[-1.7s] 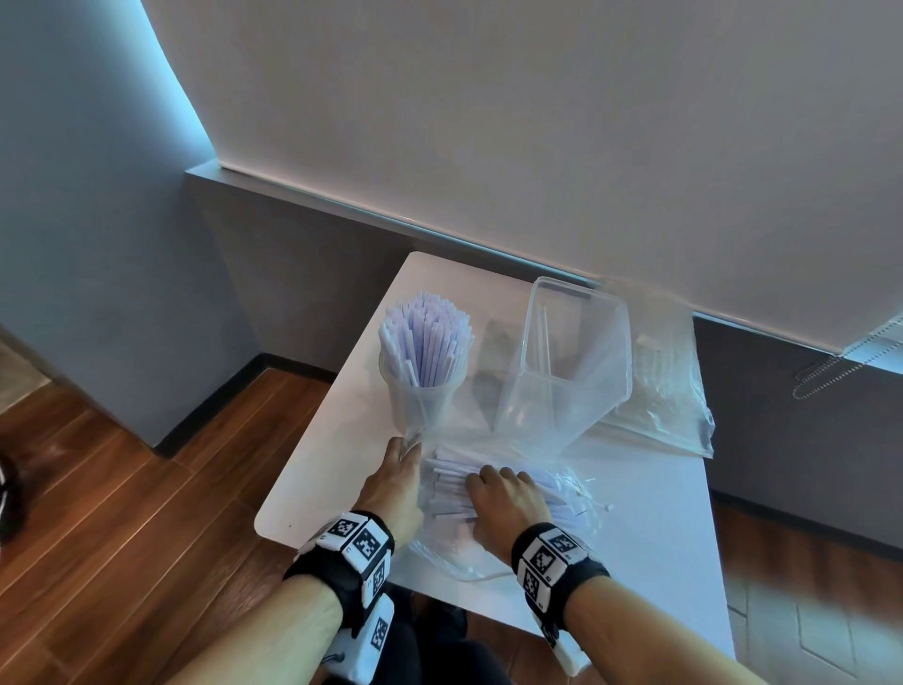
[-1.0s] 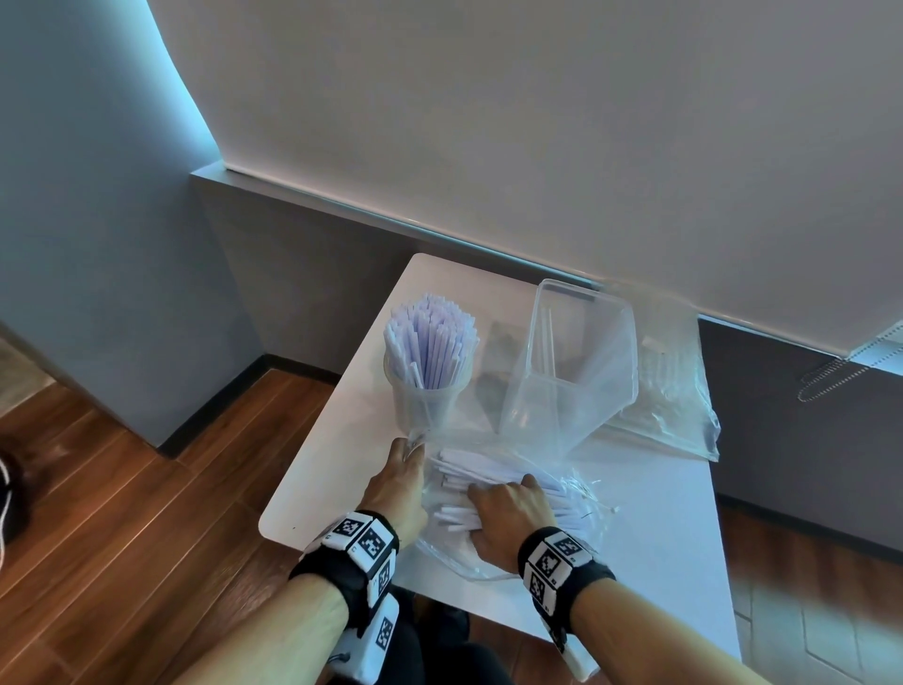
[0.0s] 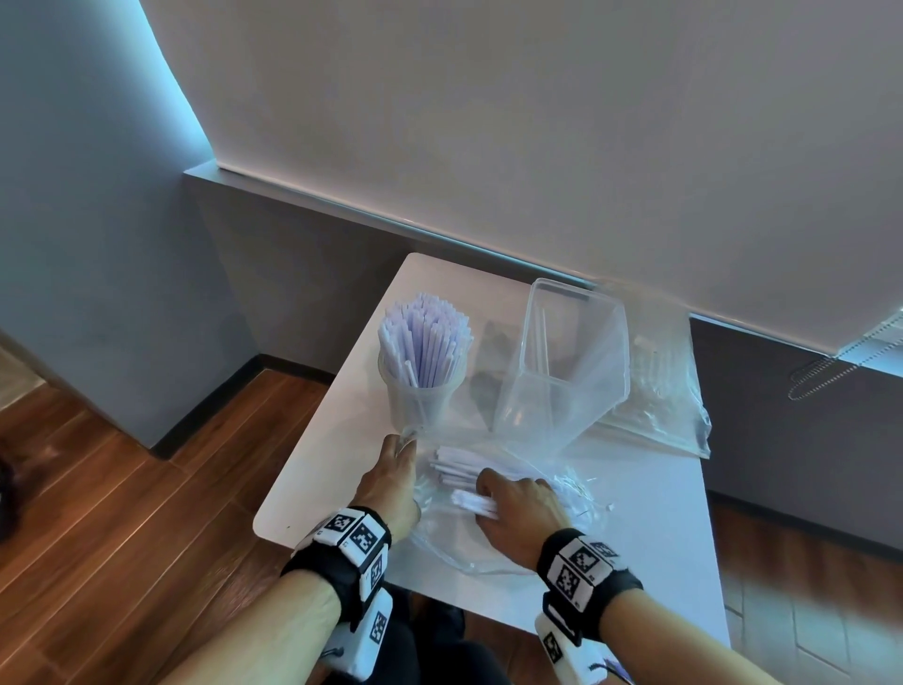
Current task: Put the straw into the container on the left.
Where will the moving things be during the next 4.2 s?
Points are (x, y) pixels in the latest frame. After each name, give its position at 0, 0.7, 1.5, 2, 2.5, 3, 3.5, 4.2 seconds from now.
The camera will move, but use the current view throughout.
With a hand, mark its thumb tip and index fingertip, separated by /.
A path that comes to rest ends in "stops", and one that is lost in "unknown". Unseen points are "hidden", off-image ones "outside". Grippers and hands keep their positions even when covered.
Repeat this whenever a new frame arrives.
bunch of white wrapped straws: (511, 510) (502, 446) (428, 326) hidden hidden hidden hidden hidden
left hand: (405, 502)/(418, 432) (385, 500)/(397, 470) (400, 504)/(417, 437) (401, 503)/(417, 434) (405, 494)/(415, 435) stops
right hand: (475, 501)/(482, 495) (472, 440)/(485, 457) (416, 272)/(447, 201) (421, 333)/(400, 253) (462, 485)/(442, 481) (514, 524)/(490, 493) (499, 495)/(484, 476) (482, 507)/(481, 489)

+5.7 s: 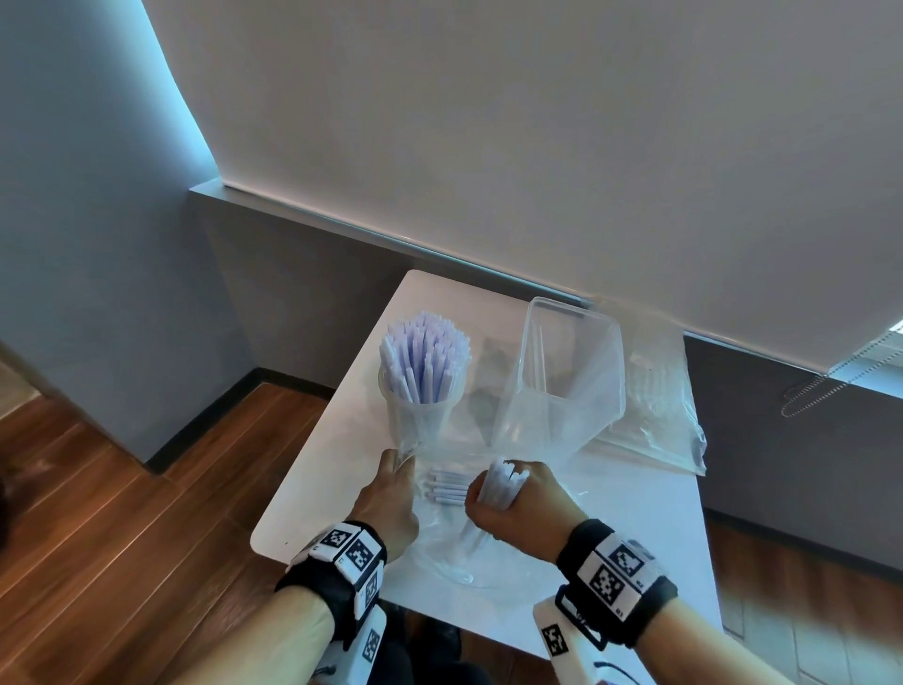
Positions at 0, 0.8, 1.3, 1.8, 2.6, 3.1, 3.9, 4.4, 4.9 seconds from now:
bunch of white wrapped straws: (492, 497) (438, 332) (421, 357) hidden hidden hidden hidden hidden hidden
bunch of white wrapped straws: (463, 490) (463, 490) (463, 490) (463, 490) (463, 490) (463, 490) (474, 489) (467, 501) (463, 526)
clear plastic straw bag: (497, 534) (489, 530) (466, 526) (466, 526) (466, 526) (466, 526) (482, 520) (475, 519) (474, 522)
left hand: (402, 513)/(417, 451) (397, 512)/(415, 446) (398, 486)/(418, 473) (409, 327)/(417, 286) (413, 346)/(387, 295) (432, 371)/(397, 325) (390, 494)/(412, 444) (385, 510)/(398, 466) (382, 516)/(402, 462)
right hand: (484, 505)/(495, 513) (402, 341)/(407, 303) (408, 338)/(411, 312) (457, 327)/(449, 290) (457, 319)/(456, 300) (472, 350)/(462, 310) (470, 501)/(457, 475) (452, 511)/(450, 489) (450, 531)/(446, 515)

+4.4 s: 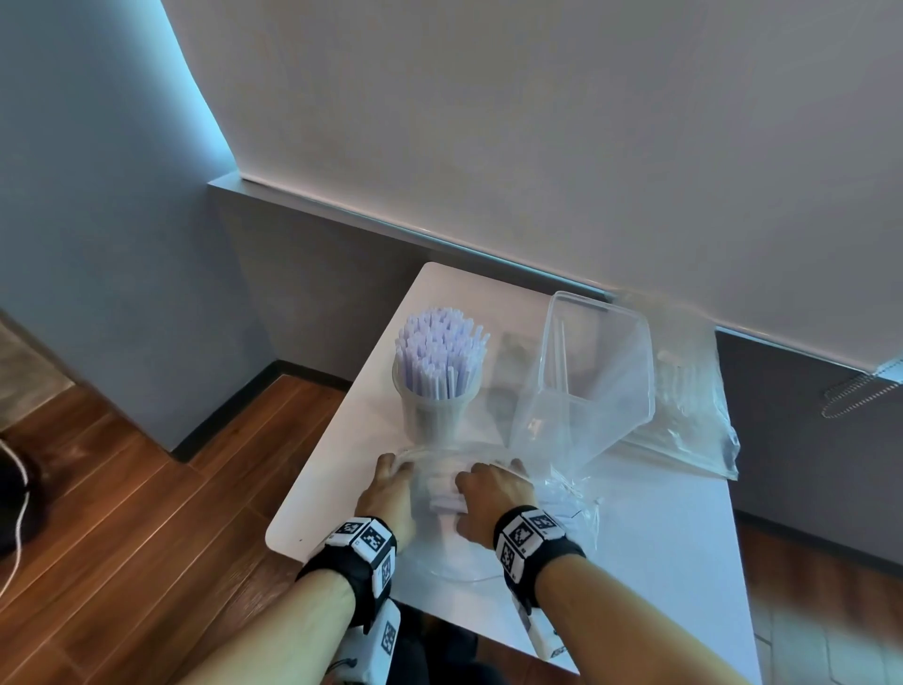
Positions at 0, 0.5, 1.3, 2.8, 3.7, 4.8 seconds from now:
bunch of white wrapped straws: (483, 504) (478, 532) (484, 506) (470, 298) (457, 332) hidden
left hand: (399, 509)/(413, 465) (396, 516)/(416, 461) (391, 519)/(410, 456) (456, 398)/(429, 324) (457, 403)/(418, 333) (459, 383)/(424, 331)
right hand: (467, 512)/(466, 489) (465, 534)/(461, 517) (469, 465)/(482, 478) (442, 311)/(457, 315) (436, 335)/(456, 303) (415, 382)/(428, 324)

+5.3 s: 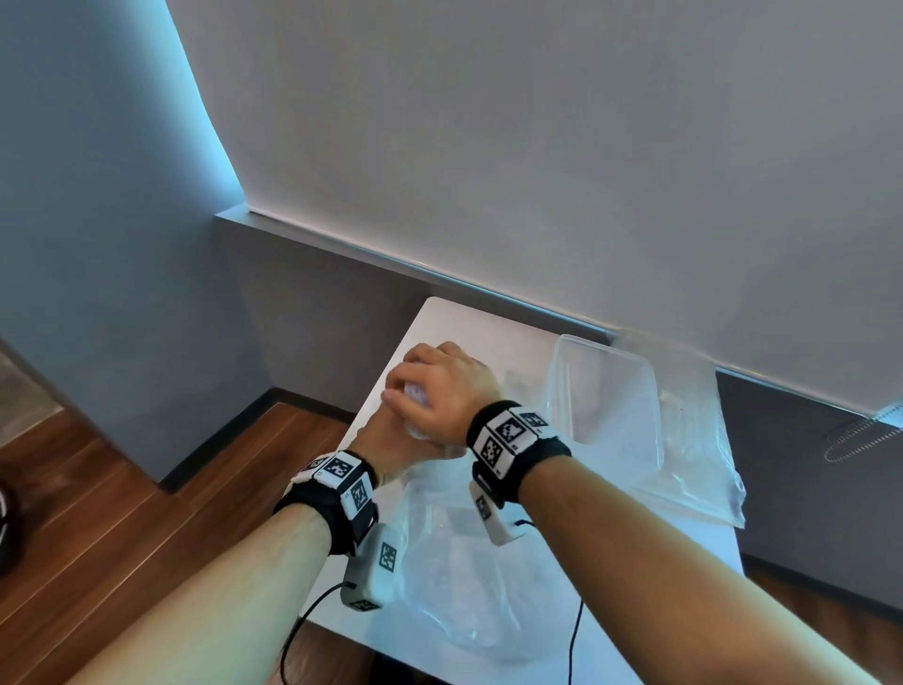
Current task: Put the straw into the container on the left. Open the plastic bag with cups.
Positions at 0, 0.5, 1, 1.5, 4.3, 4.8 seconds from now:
clear plastic straw bag: (488, 576) (488, 576) (488, 576) (488, 576) hidden (638, 589)
left hand: (463, 449)/(450, 382) (471, 451)/(436, 377) (471, 449)/(427, 368) (474, 451)/(435, 370) unknown
right hand: (385, 388)/(388, 384) (422, 381)/(418, 348) (443, 428)/(415, 378) (458, 378)/(456, 342) unknown

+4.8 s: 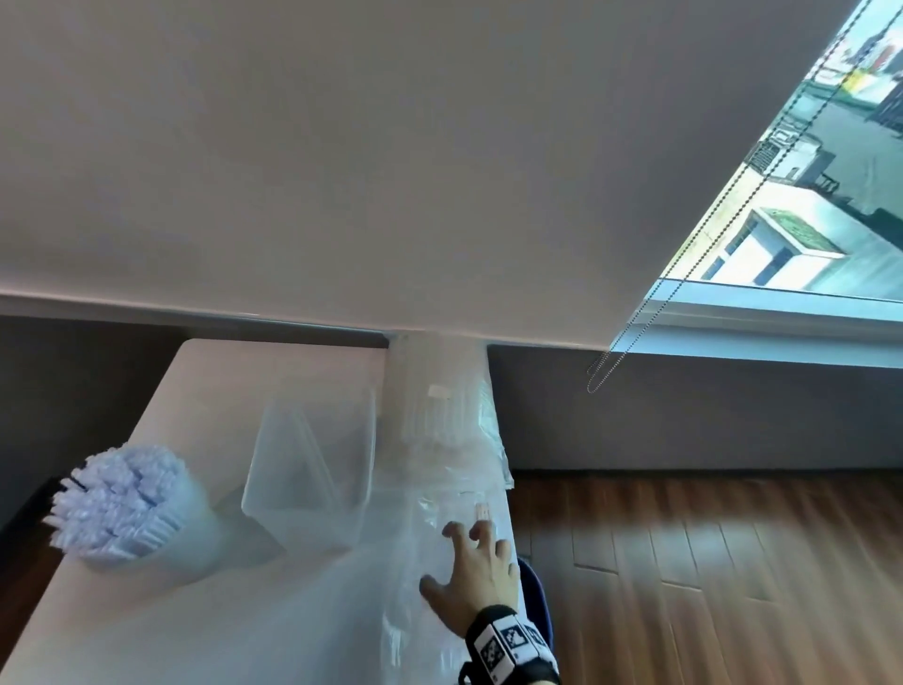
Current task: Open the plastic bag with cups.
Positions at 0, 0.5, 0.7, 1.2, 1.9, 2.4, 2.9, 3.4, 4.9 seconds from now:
plastic bag of clear cups: (442, 412) hidden hidden hidden hidden hidden hidden (257, 676) (235, 624)

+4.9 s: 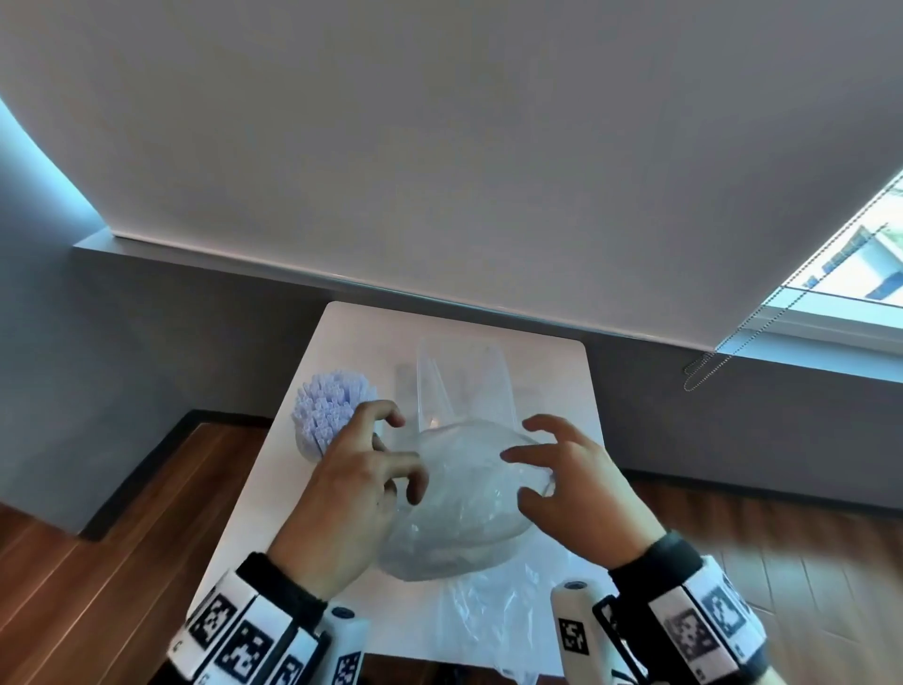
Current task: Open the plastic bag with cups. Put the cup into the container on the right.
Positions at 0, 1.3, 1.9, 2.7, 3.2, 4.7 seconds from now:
plastic bag of clear cups: (460, 500) (445, 535) (441, 525) (429, 501) (430, 491) (433, 531)
left hand: (381, 482)/(421, 499) (386, 488)/(418, 494) (362, 510)/(391, 485) (387, 521)/(363, 516) (412, 541)/(377, 537) (422, 596)/(410, 468)
right hand: (521, 490)/(493, 457) (483, 486)/(456, 467) (508, 546)/(504, 509) (478, 535)/(506, 528) (464, 557)/(481, 536) (502, 490)/(454, 456)

